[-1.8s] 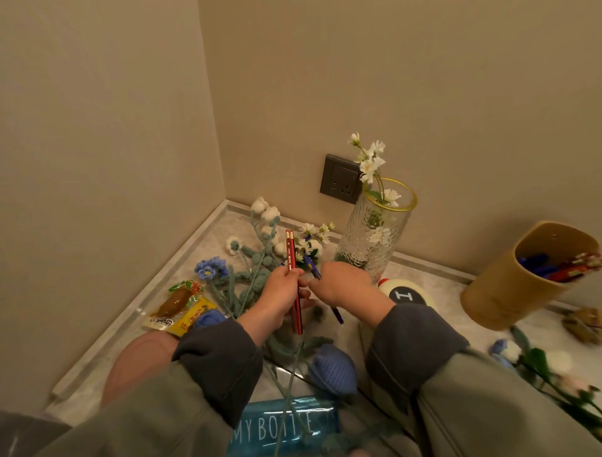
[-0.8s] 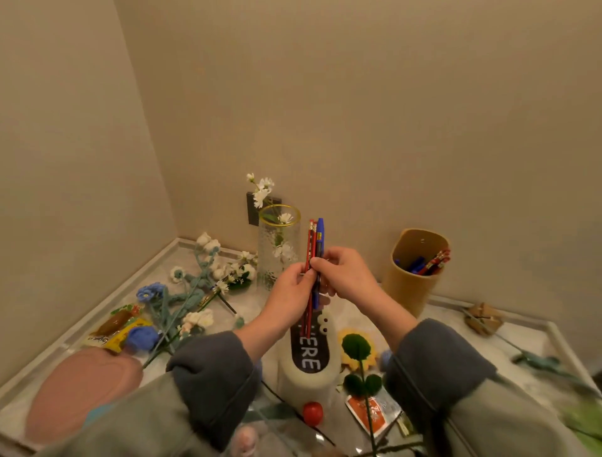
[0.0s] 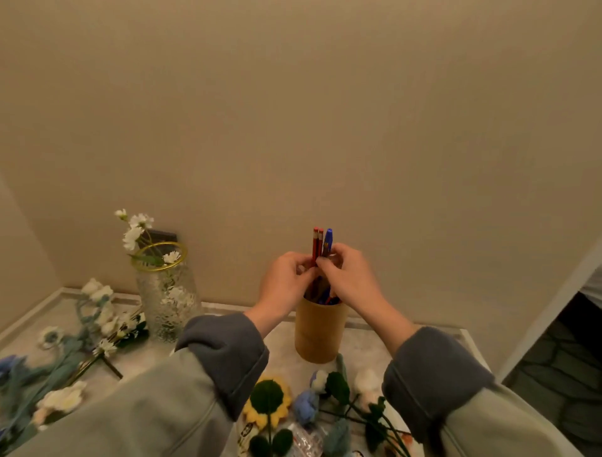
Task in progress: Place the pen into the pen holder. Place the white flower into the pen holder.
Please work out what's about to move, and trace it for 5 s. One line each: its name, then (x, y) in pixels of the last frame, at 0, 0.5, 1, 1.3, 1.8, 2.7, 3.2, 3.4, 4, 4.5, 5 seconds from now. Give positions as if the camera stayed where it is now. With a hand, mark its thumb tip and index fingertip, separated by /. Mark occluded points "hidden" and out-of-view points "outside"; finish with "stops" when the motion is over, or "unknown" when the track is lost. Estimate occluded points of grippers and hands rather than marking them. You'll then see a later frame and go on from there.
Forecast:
blue-capped pen: hidden hidden hidden (95, 364) (95, 364) (100, 315) (58, 286) (66, 281) (275, 264) hidden hidden
left hand: (319, 264)/(322, 261) (287, 284)/(288, 268) (138, 328)/(145, 316) (51, 348)/(58, 337) (45, 343)/(58, 330) (88, 331)/(87, 327) (63, 276)/(77, 277) (74, 273)/(86, 273) (279, 260)/(279, 248) (316, 278)/(318, 271) (253, 277)/(260, 267)
right hand: (316, 255)/(313, 255) (303, 275)/(295, 265) (150, 335)/(142, 339) (90, 351)/(83, 354) (98, 331)/(86, 328) (102, 326)/(96, 326) (75, 313)/(79, 307) (85, 303)/(88, 303) (289, 273)/(286, 266) (348, 276)/(341, 265) (282, 281)/(271, 275)

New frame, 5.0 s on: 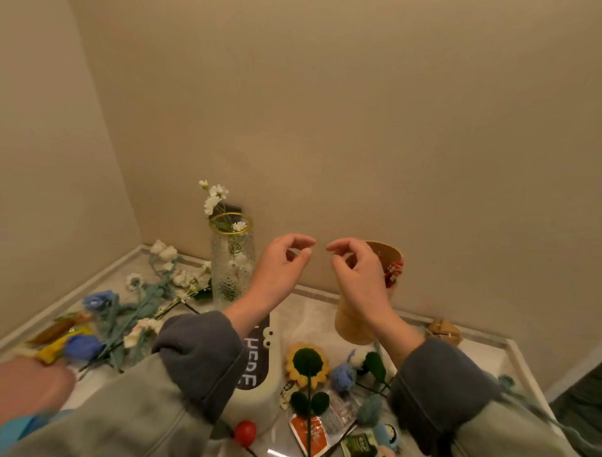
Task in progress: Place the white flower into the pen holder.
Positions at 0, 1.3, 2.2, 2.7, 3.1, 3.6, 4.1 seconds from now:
white flower sprig: (223, 217) (242, 180) (403, 139) (395, 193) (390, 229) (411, 233) (410, 243)
left hand: (308, 248)/(316, 240) (220, 205)/(226, 190) (346, 197)/(359, 175) (356, 225)/(369, 210) (350, 239)/(361, 226) (336, 240)/(349, 224) (188, 236)/(199, 221)
right hand: (334, 255)/(325, 248) (229, 170)/(225, 173) (404, 116)/(393, 115) (407, 179)/(396, 180) (403, 222)/(392, 223) (425, 221)/(433, 201) (216, 220)/(199, 210)

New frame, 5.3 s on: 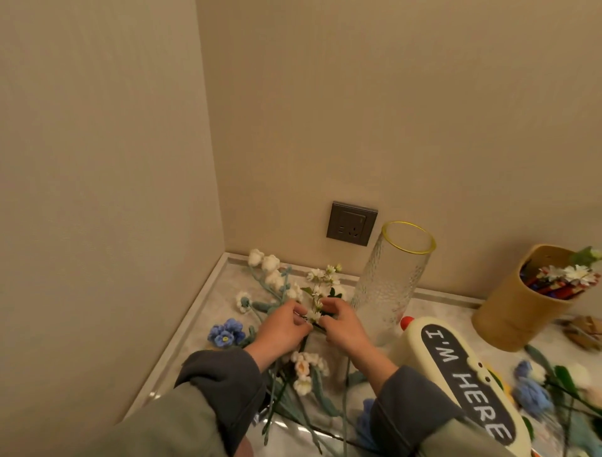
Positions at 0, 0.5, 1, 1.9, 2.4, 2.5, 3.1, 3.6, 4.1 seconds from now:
white flower sprig: (323, 290) (317, 294) (312, 238) (487, 215) (508, 176) (497, 178) (452, 217) (433, 238) (230, 142)
left hand: (311, 323)/(306, 313) (308, 331)/(306, 311) (310, 279)/(313, 271) (574, 267)/(565, 254) outside outside (539, 236)/(545, 238) (519, 260)/(520, 251) (510, 280)/(518, 265)
right hand: (321, 318)/(320, 300) (317, 319)/(323, 299) (316, 276)/(314, 264) (580, 300)/(579, 290) outside outside (593, 293)/outside (542, 313)/(569, 272) (532, 306)/(569, 268)

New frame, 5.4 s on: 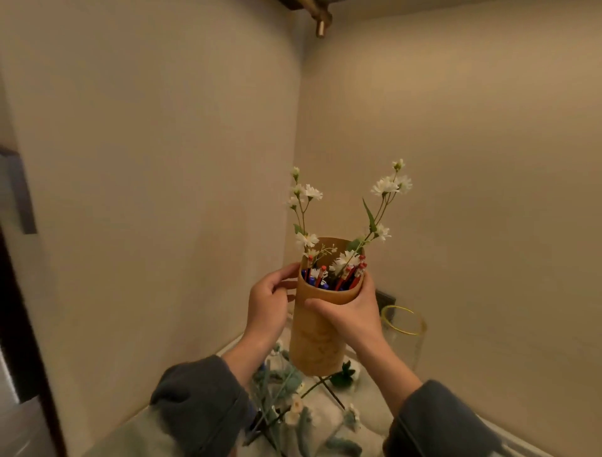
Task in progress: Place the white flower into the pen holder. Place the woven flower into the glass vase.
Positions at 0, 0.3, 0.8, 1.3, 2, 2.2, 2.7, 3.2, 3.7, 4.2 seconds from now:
bamboo pen holder: (324, 311) (307, 287) (301, 274) (291, 285) (281, 304) stops
white crocheted bellflower stem: hidden hidden (306, 334) hidden hidden hidden hidden (324, 333) stops
left hand: (283, 281)/(300, 262) (271, 285)/(281, 274) (296, 334)/(298, 328) (324, 353)/(320, 344) (315, 352)/(322, 354) (311, 350)/(319, 348) (286, 336)/(292, 336) (286, 331)/(293, 330) (294, 333)/(305, 327) (315, 443)/(304, 430)
right hand: (304, 302)/(351, 260) (284, 278)/(328, 247) (283, 266)/(317, 240) (276, 280)/(306, 254) (278, 299)/(297, 273) (274, 303)/(297, 275) (267, 293)/(297, 269) (271, 295)/(303, 275) (319, 316)/(319, 303) (338, 415)/(336, 403)

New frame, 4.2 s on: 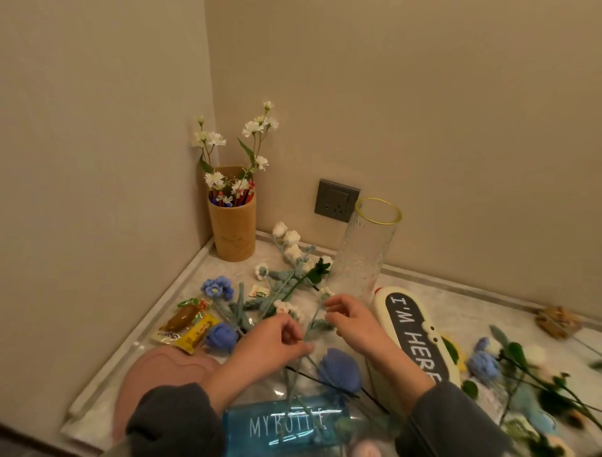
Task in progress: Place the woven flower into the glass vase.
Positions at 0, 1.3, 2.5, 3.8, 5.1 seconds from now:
white crocheted daisy: (325, 296) (228, 252) (213, 245) (255, 226) (356, 74)
blue crocheted tulip: (221, 337) (221, 337) (263, 295) (283, 257) (379, 120)
blue crocheted forget-me-not: (217, 288) (217, 288) (217, 288) (269, 247) (340, 101)
white crocheted rose with dark leaves: (321, 269) (321, 269) (321, 269) (324, 220) (429, 101)
green crocheted eucalyptus stem: (285, 281) (285, 281) (285, 281) (303, 246) (413, 115)
left hand: (313, 348)/(300, 340) (232, 341)/(238, 333) (269, 327)/(250, 327) (287, 285)/(279, 287) (397, 175)/(396, 178)
right hand: (327, 315)/(322, 305) (288, 355)/(277, 350) (289, 328)/(280, 321) (298, 304)/(298, 292) (419, 144)/(418, 150)

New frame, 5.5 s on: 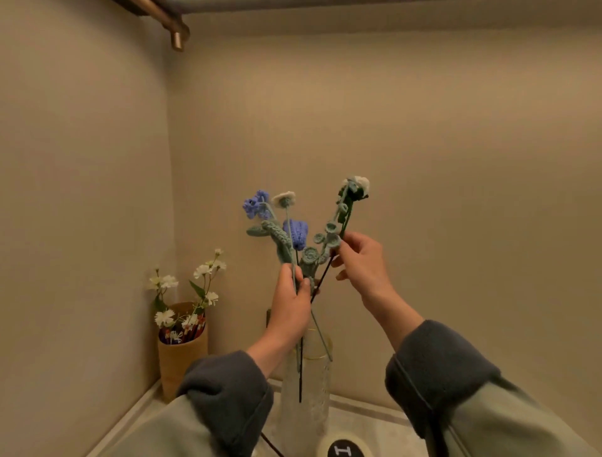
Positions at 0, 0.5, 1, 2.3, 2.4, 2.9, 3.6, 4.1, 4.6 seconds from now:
white crocheted daisy: (284, 200) (275, 229) (281, 232) (270, 256) (272, 256) (278, 262) (275, 239) (279, 223) (244, 234)
blue crocheted tulip: (295, 234) (282, 260) (290, 265) (309, 262) (313, 266) (315, 274) (320, 254) (336, 244) (342, 251)
blue crocheted forget-me-not: (258, 204) (252, 222) (258, 226) (307, 211) (314, 214) (321, 219) (316, 191) (331, 179) (256, 197)
white crocheted rose with dark leaves: (356, 188) (326, 277) (334, 305) (335, 312) stops
green crocheted eucalyptus stem: (329, 236) (313, 264) (322, 270) (351, 315) (348, 317) (307, 381) stops
left hand: (304, 278)/(302, 281) (290, 302)/(289, 310) (296, 309)/(295, 317) (287, 296)/(290, 309) (288, 296)/(293, 312) (293, 303)/(293, 324) (290, 284)/(304, 300) (298, 267)/(304, 265) (268, 271)/(276, 275)
right hand: (337, 242)/(327, 241) (318, 319)/(316, 334) (331, 295)/(337, 295) (332, 327)/(337, 322) (333, 329)/(336, 324) (344, 302)/(349, 292) (308, 264)/(313, 255) (322, 253)/(329, 241) (330, 269)/(337, 245)

